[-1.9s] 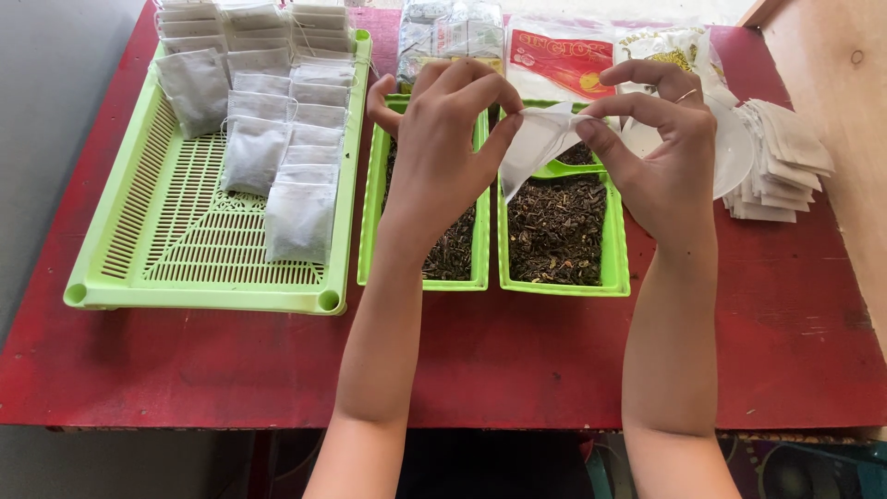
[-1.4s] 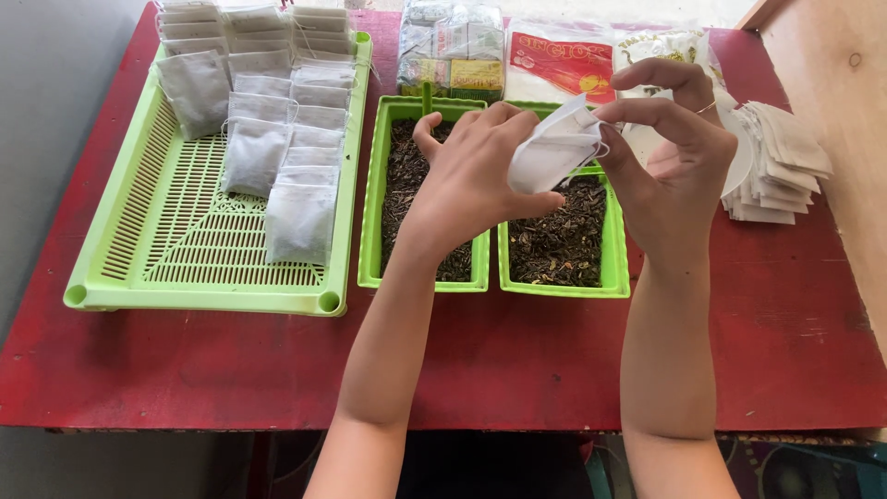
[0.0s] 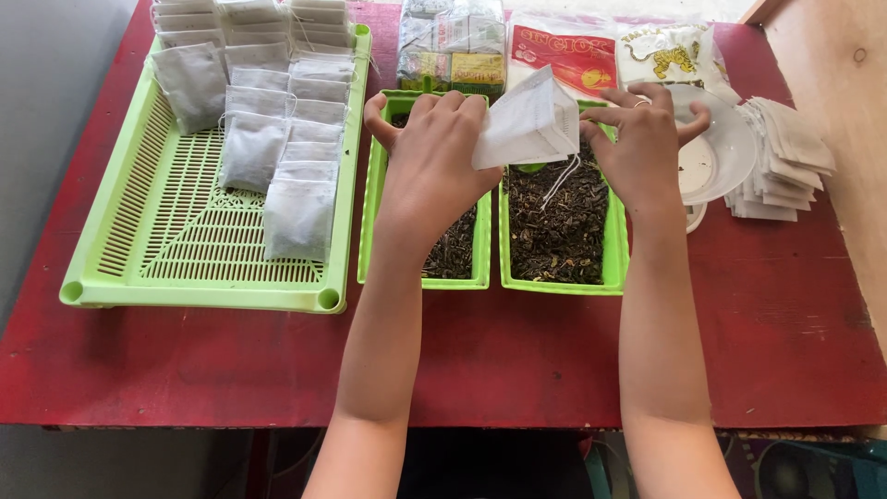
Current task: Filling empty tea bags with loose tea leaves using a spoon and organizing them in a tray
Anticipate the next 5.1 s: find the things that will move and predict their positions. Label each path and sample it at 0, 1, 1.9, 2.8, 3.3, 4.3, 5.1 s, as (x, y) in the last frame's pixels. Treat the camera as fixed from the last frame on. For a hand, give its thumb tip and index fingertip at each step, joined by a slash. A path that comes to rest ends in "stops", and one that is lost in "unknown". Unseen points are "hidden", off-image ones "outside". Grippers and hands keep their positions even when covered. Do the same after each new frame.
white drawstring tea bag: (531, 125) (530, 138) (527, 149) (522, 144) (508, 130) (550, 110) (566, 115)
green plastic spoon: (535, 166) (589, 146) (599, 143) (606, 97) (604, 121) (574, 178) (574, 178)
left hand: (497, 172)/(485, 132) (494, 174)/(485, 149) (496, 192)/(482, 157) (524, 185)/(484, 176) (507, 164)/(470, 172) (560, 156)/(509, 162) (552, 180)/(535, 177)
right hand: (578, 124)/(579, 121) (610, 125)/(618, 130) (642, 111)/(653, 114) (711, 97)/(696, 89) (671, 84)/(672, 92) (559, 126)/(566, 113) (602, 110)/(593, 125)

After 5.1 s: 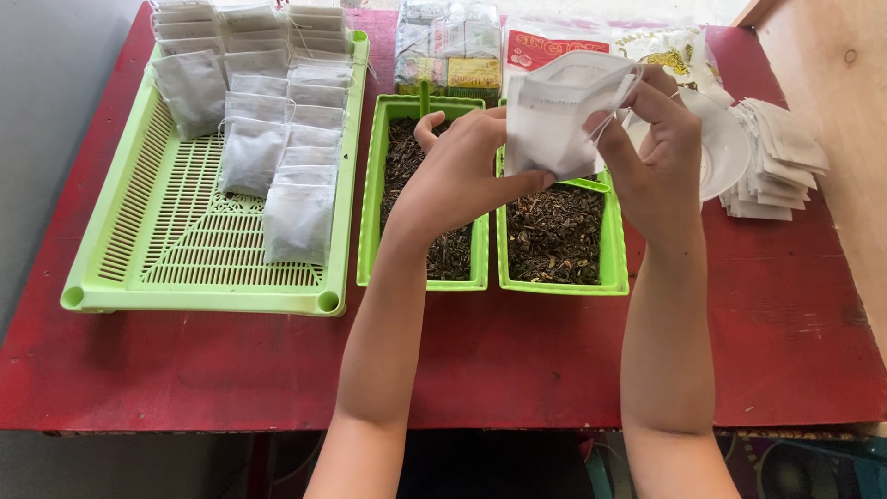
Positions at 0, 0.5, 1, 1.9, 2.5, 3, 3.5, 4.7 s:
white drawstring tea bag: (561, 118) (566, 83) (576, 78) (556, 112) (570, 135) (564, 140) (563, 155) (555, 161)
left hand: (548, 181)/(532, 178) (545, 174)/(525, 153) (535, 149)/(523, 167) (542, 147)/(523, 160) (565, 163)/(543, 133) (556, 125)/(548, 131) (578, 150)/(552, 124) (561, 135)/(547, 134)
right hand: (596, 112)/(588, 127) (560, 148)/(564, 133) (558, 155)/(564, 128) (563, 150)/(560, 129) (586, 141)/(586, 122) (578, 142)/(580, 127) (570, 135)/(585, 128) (563, 136)/(582, 125)

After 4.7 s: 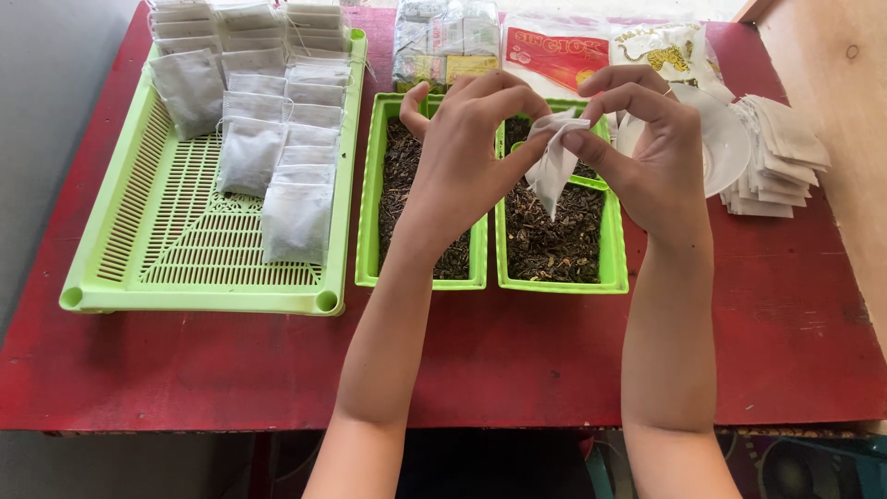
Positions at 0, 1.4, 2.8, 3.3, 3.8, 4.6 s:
white drawstring tea bag: (553, 159) (548, 157) (526, 149) (528, 151) (528, 154) (509, 154)
green plastic spoon: (581, 180) (581, 180) (572, 135) (575, 140) (588, 145) (613, 126)
left hand: (559, 133)/(545, 132) (584, 205)/(562, 112) (490, 169)/(487, 147) (493, 173)/(487, 163) (492, 172)/(486, 166) (478, 173)/(469, 173)
right hand: (561, 134)/(580, 123) (576, 138)/(592, 128) (587, 137)/(586, 129) (582, 131)/(585, 128) (614, 121)/(617, 118) (706, 88)/(698, 89)

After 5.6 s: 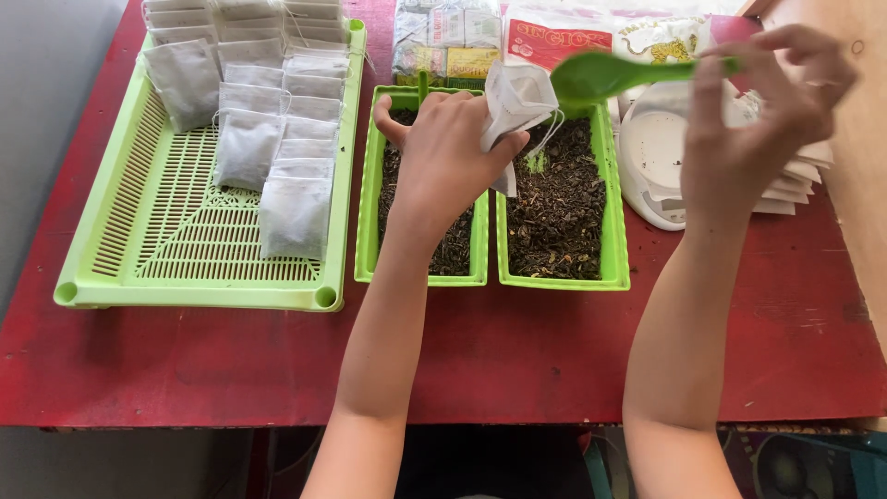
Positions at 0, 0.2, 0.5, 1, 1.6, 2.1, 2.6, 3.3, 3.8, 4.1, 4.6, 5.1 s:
white drawstring tea bag: (513, 114) (517, 115) (518, 115) (529, 120) (549, 133) (552, 127) (571, 116) (568, 79) (558, 113) (574, 121) (551, 111) (666, 89)
green plastic spoon: (626, 73) (580, 142) (567, 165) (577, 161) stops
left hand: (522, 134)/(495, 152) (523, 138)/(491, 151) (523, 138)/(492, 143) (533, 144)/(509, 142) (516, 127)/(513, 130) (517, 117)/(514, 116) (553, 174)/(523, 171) (543, 152)/(532, 150) (537, 136)/(526, 151) (554, 139)/(542, 144) (523, 125)/(511, 130) (621, 99)/(616, 101)
right hand: (719, 48)/(713, 59) (606, 111)/(616, 102) (604, 142)/(612, 146) (544, 134)/(551, 119) (584, 101)/(589, 99) (604, 86)/(609, 82) (634, 79)/(619, 83) (551, 147)/(552, 126) (569, 140)/(561, 108) (571, 133)/(575, 119) (566, 113)/(572, 104) (686, 93)/(699, 96)

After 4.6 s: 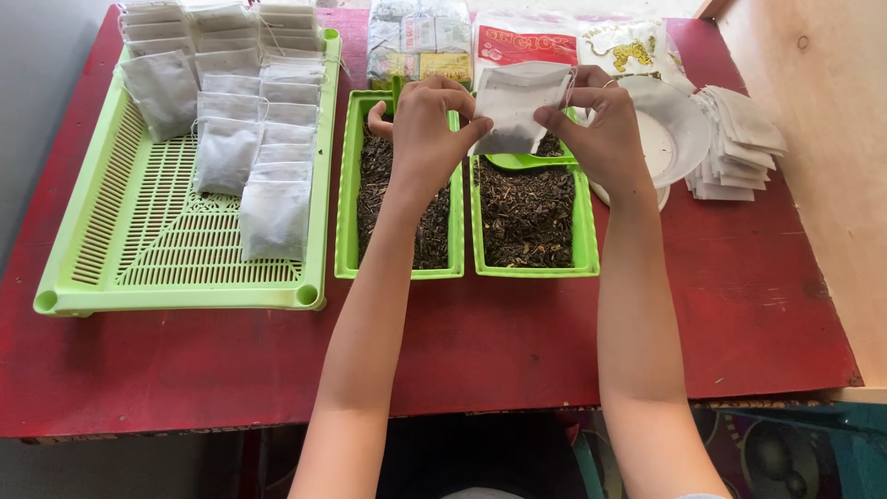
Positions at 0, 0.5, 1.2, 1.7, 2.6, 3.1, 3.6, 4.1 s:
white drawstring tea bag: (517, 109) (622, 86) (657, 112) (654, 116) (654, 120) (659, 114) (613, 67) (359, 65)
left hand: (492, 124)/(480, 129) (582, 96)/(578, 99) (618, 100)/(628, 109) (604, 103)/(620, 104) (597, 126)/(614, 120) (611, 116)/(619, 118) (570, 64)/(567, 67) (319, 56)/(314, 59)
right hand: (530, 111)/(536, 102) (642, 89)/(654, 92) (685, 119)/(694, 118) (697, 132)/(697, 130) (679, 135)/(678, 143) (681, 128)/(681, 134) (651, 77)/(653, 78) (396, 51)/(406, 46)

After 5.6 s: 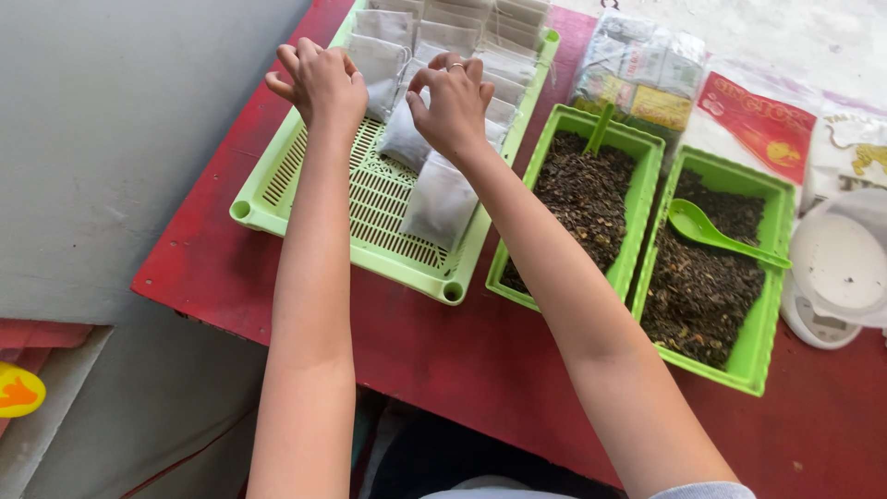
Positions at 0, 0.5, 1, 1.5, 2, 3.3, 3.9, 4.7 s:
empty white tea bags: hidden hidden hidden outside outside (781, 114) (762, 171) outside
left hand: (349, 75)/(353, 78) (536, 87)/(541, 88) outside outside outside (778, 96)/(762, 119) (792, 161)/(772, 147) outside
right hand: (411, 93)/(411, 98) (569, 105)/(576, 103) outside outside outside (763, 161)/(759, 161) (803, 174)/(790, 157) outside

